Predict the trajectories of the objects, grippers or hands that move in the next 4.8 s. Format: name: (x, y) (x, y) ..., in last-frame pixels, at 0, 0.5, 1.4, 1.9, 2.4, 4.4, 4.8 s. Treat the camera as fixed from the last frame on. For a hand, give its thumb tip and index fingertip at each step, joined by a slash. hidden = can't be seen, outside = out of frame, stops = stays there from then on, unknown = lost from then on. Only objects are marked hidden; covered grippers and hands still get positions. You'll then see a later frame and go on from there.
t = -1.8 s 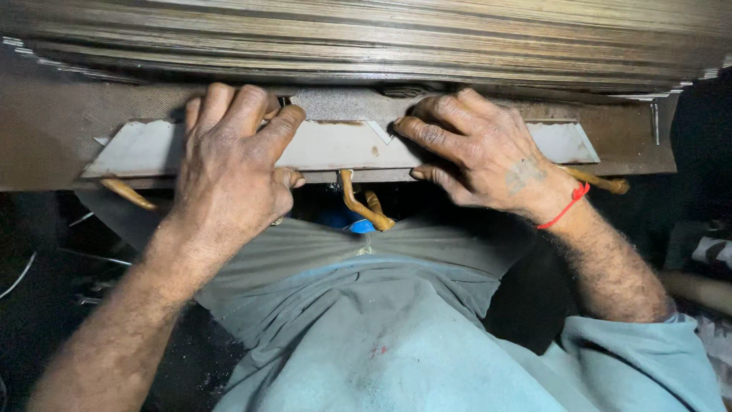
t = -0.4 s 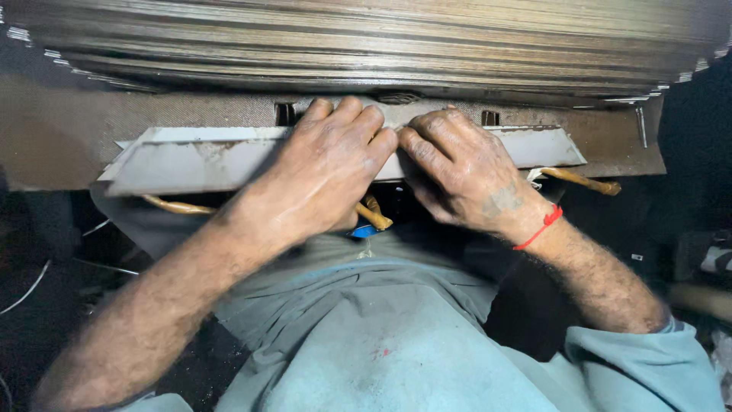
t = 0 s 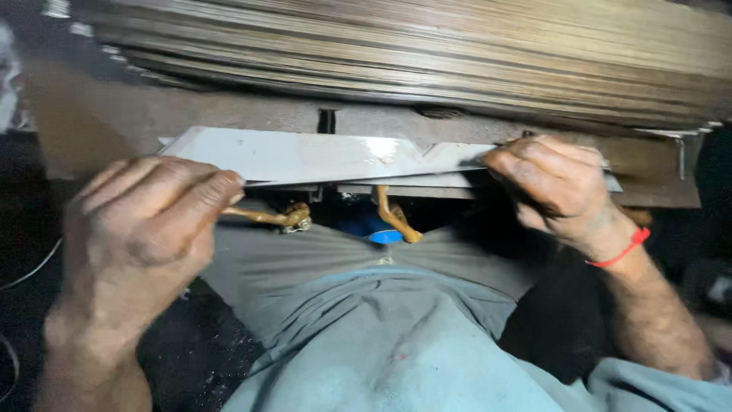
thin grey mitred steel lamination strip: (372, 175) (310, 149) (226, 70) (245, 74) (216, 80) (391, 111) (386, 101)
left hand: (231, 193)/(239, 184) (171, 158)/(162, 140) (196, 152)/(54, 71) (208, 150)/(97, 70) (185, 134)/(79, 67) unknown
right hand: (502, 199)/(494, 158) (387, 181)/(376, 146) (299, 94)/(274, 74) (285, 92)/(274, 81) (246, 90)/(231, 79) (519, 144)/(538, 136) (501, 139)/(531, 120)

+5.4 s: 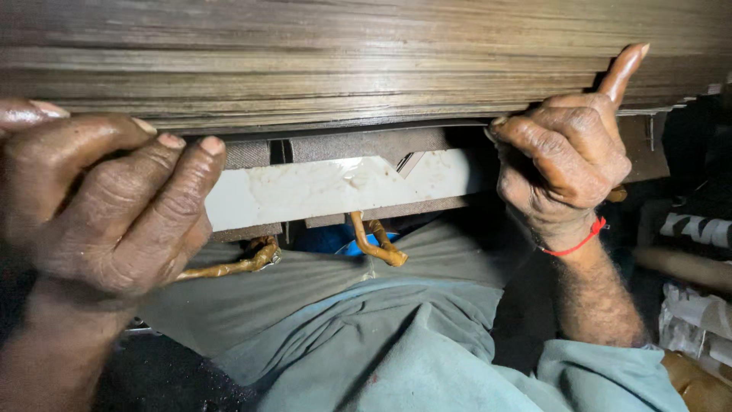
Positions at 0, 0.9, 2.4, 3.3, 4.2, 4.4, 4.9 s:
thin grey mitred steel lamination strip: (360, 185) (360, 185) (340, 163) (390, 144) (394, 137) (394, 135) (398, 154)
left hand: (199, 161)/(210, 146) (256, 168)/(236, 164) (338, 223)/(365, 166) (427, 176)/(487, 130) (545, 174)/(547, 163) (544, 181)/(544, 173) (546, 173)/(551, 171)
right hand: (492, 158)/(501, 128) (502, 134)/(496, 129) (423, 219)/(411, 163) (606, 165)/(621, 156) (589, 127)/(624, 120) (591, 127)/(624, 122) (594, 128)/(618, 127)

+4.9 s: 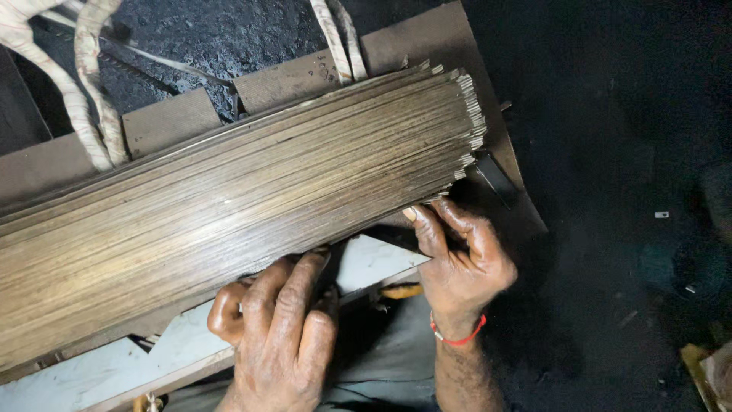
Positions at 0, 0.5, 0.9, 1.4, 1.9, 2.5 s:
thin grey mitred steel lamination strip: (280, 262) (283, 266) (292, 256) (390, 223) (405, 214) (270, 277)
left hand: (333, 302)/(320, 309) (327, 294)/(309, 314) (304, 311)/(309, 273) (367, 279)/(381, 219) (366, 247)/(390, 211) (205, 302)/(201, 294)
right hand: (417, 214)/(441, 206) (420, 219)/(448, 207) (417, 218)/(442, 205) (422, 218)/(436, 193) (447, 217)/(471, 205) (442, 227)/(463, 227)

